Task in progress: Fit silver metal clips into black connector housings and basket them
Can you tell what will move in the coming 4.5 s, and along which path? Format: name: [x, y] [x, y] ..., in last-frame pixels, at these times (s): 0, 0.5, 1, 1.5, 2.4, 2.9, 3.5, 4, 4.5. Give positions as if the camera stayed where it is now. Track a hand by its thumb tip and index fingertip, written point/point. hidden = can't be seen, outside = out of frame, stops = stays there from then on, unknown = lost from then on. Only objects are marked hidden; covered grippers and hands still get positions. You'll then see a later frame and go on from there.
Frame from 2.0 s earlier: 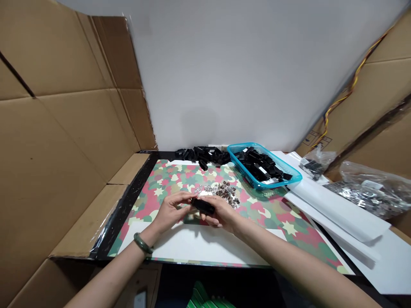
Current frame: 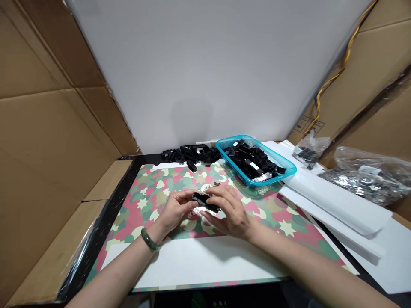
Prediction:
right hand: [204, 211]/[204, 203] [207, 213]/[200, 213] [207, 212]/[203, 213] [207, 212]/[202, 211] [207, 213]/[202, 211] [207, 211]/[199, 207] [207, 210]/[198, 200] [208, 213]/[198, 204] [206, 214]/[199, 204]

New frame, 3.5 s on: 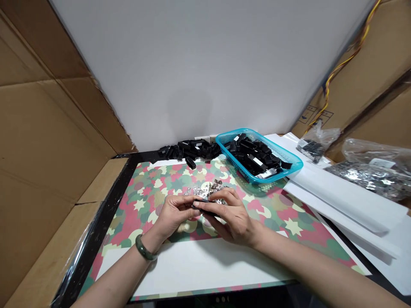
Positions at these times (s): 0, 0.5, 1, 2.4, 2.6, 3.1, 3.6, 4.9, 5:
right hand: [208, 213]/[198, 203] [209, 216]/[197, 208] [207, 219]/[198, 209] [204, 208]/[205, 199] [202, 211]/[206, 202] [202, 211]/[206, 202] [202, 211]/[206, 202] [207, 206]/[207, 201] [207, 213]/[204, 207]

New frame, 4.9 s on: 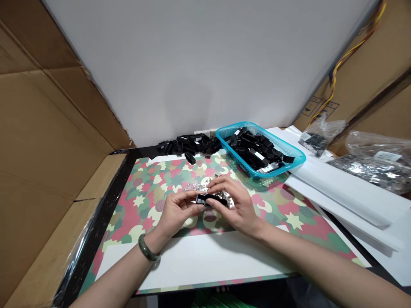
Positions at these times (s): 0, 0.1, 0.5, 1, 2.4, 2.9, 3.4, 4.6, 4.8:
black connector housing: [211, 201] [209, 203] [206, 203] [205, 203] [210, 192] [208, 202] [209, 198] [204, 198] [203, 198]
left hand: [206, 207]/[205, 195] [205, 206]/[203, 194] [203, 207]/[203, 196] [205, 207]/[204, 196] [194, 196]/[199, 194] [195, 200]/[197, 200] [197, 199]/[198, 202] [204, 203]/[201, 192] [202, 203]/[200, 191]
right hand: [208, 202]/[208, 196] [208, 209]/[205, 203] [208, 212]/[201, 208] [208, 213]/[200, 209] [206, 193]/[205, 185] [200, 203]/[199, 197] [201, 200]/[200, 194] [202, 200]/[202, 193] [207, 198]/[201, 192]

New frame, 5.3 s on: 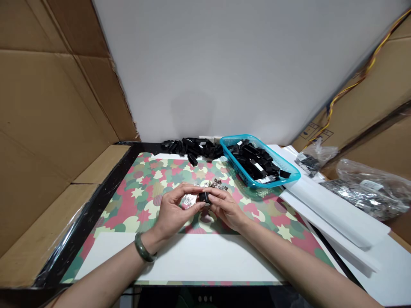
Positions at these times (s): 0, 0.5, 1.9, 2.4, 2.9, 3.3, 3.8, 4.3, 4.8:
black connector housing: [204, 198] [205, 196] [192, 225] [197, 221] [199, 223] [198, 224] [200, 214] [204, 217] [204, 217]
small silver metal clip: hidden hidden hidden hidden hidden hidden [190, 196] [200, 198] [201, 199]
left hand: [203, 202]/[203, 191] [200, 196]/[202, 190] [183, 225]/[187, 219] [183, 225]/[186, 234] [188, 226]/[189, 235] [182, 226]/[187, 232] [192, 194]/[188, 196] [203, 196]/[197, 202] [201, 197]/[200, 209]
right hand: [208, 196]/[199, 192] [207, 194]/[198, 192] [188, 229]/[181, 220] [189, 232]/[187, 219] [192, 234]/[191, 223] [193, 234]/[190, 222] [198, 220]/[190, 209] [201, 198]/[205, 210] [203, 200]/[206, 213]

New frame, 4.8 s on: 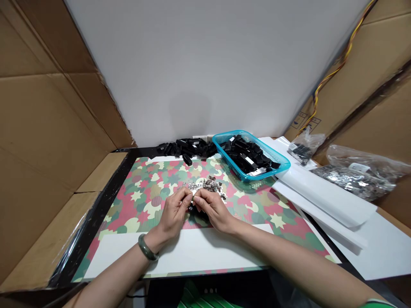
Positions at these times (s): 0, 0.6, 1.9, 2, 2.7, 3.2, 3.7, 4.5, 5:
black connector housing: [198, 213] [198, 213] [198, 213] [198, 213] [198, 213] [199, 206] [205, 183] [202, 185] [199, 184]
small silver metal clip: [193, 196] [193, 195] [195, 194] [195, 193] [201, 187] [200, 190] [202, 189] hidden hidden
left hand: [192, 194]/[193, 205] [195, 196]/[196, 207] [194, 192]/[194, 197] [193, 193]/[194, 196] [193, 198]/[191, 191] [192, 208]/[194, 201] [197, 190]/[201, 187] [195, 193]/[198, 190] [193, 192]/[195, 190]
right hand: [194, 196]/[199, 208] [195, 195]/[199, 207] [197, 194]/[200, 200] [197, 194]/[199, 200] [202, 187]/[202, 188] [202, 189]/[202, 191] [205, 187]/[205, 190] [201, 191]/[204, 191] [199, 193]/[199, 190]

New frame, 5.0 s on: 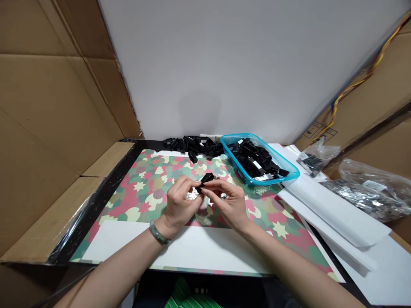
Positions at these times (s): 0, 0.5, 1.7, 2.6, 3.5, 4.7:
black connector housing: [205, 181] [206, 181] [214, 187] [220, 190] [219, 190] [211, 179]
left hand: [197, 189]/[200, 187] [199, 189]/[201, 189] [208, 194]/[205, 183] [207, 188]/[209, 185] [208, 189]/[209, 185] [205, 185]/[203, 179]
right hand: [204, 190]/[204, 187] [202, 191]/[203, 187] [212, 182]/[209, 185] [214, 185]/[211, 188] [214, 185]/[210, 189] [214, 181]/[215, 179]

